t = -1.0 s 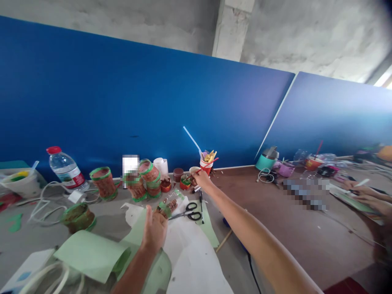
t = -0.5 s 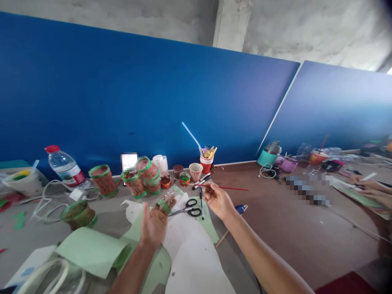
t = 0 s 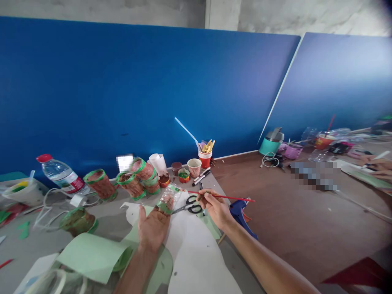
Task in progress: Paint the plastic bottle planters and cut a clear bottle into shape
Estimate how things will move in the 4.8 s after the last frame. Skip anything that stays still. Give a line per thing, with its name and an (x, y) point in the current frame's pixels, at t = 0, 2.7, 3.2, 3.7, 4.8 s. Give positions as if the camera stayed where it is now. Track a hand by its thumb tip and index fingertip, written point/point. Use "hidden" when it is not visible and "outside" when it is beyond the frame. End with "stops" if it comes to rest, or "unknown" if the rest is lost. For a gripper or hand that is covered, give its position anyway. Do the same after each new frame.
clear cut plastic bottle with green painted rims: (169, 199) hidden (174, 202) stops
thin red paintbrush: (219, 196) (226, 191) stops
right hand: (205, 194)/(201, 193) (214, 188)/(212, 191) (211, 191)/(209, 193) (211, 190)/(208, 192) (214, 189)/(212, 191)

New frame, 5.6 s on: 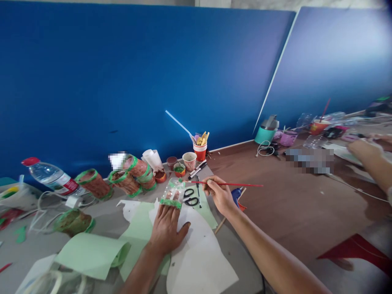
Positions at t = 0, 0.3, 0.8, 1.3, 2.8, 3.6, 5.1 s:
thin red paintbrush: (224, 184) (225, 183) (224, 183) (230, 181) (231, 180) (224, 183) (227, 184)
left hand: (186, 220)/(183, 207) (186, 220)/(182, 208) (185, 219)/(181, 208) (188, 223)/(184, 208) (180, 218)/(178, 196) unknown

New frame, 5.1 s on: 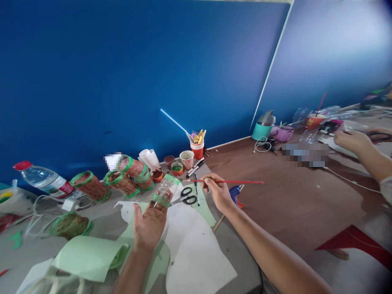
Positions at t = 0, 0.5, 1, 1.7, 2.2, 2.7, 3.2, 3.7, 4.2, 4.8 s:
clear cut plastic bottle with green painted rims: (165, 192) (166, 191) (167, 193) (164, 192) (159, 194) (159, 198) (161, 202) (164, 204) stops
thin red paintbrush: (223, 181) (221, 183) (220, 183) (221, 184) (218, 184) (206, 187) (208, 183) (210, 184) (209, 181) (208, 186)
left hand: (137, 201)/(159, 193) (135, 202)/(158, 191) (139, 201)/(161, 190) (134, 204)/(153, 196) (135, 204)/(155, 192) (139, 204)/(159, 193) (143, 203)/(160, 198) (146, 203)/(163, 199) stops
right hand: (204, 179)/(201, 181) (203, 180)/(200, 181) (203, 180)/(201, 181) (202, 182)/(199, 183) (202, 182)/(199, 184) (201, 187)/(198, 187) (205, 182)/(203, 184) stops

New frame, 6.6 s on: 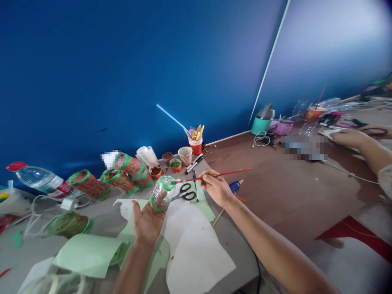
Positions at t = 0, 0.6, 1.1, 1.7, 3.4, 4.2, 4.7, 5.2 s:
thin red paintbrush: (212, 176) (210, 179) (212, 178) (214, 178) (217, 176) stops
left hand: (135, 201)/(158, 192) (136, 200)/(158, 192) (138, 199)/(160, 193) (139, 201)/(157, 190) (161, 209)/(164, 200) unknown

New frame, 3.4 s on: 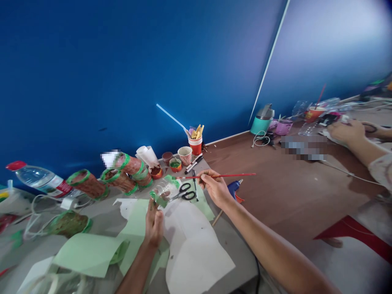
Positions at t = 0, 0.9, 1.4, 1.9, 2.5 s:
clear cut plastic bottle with green painted rims: (165, 190) hidden hidden (162, 188) (155, 188)

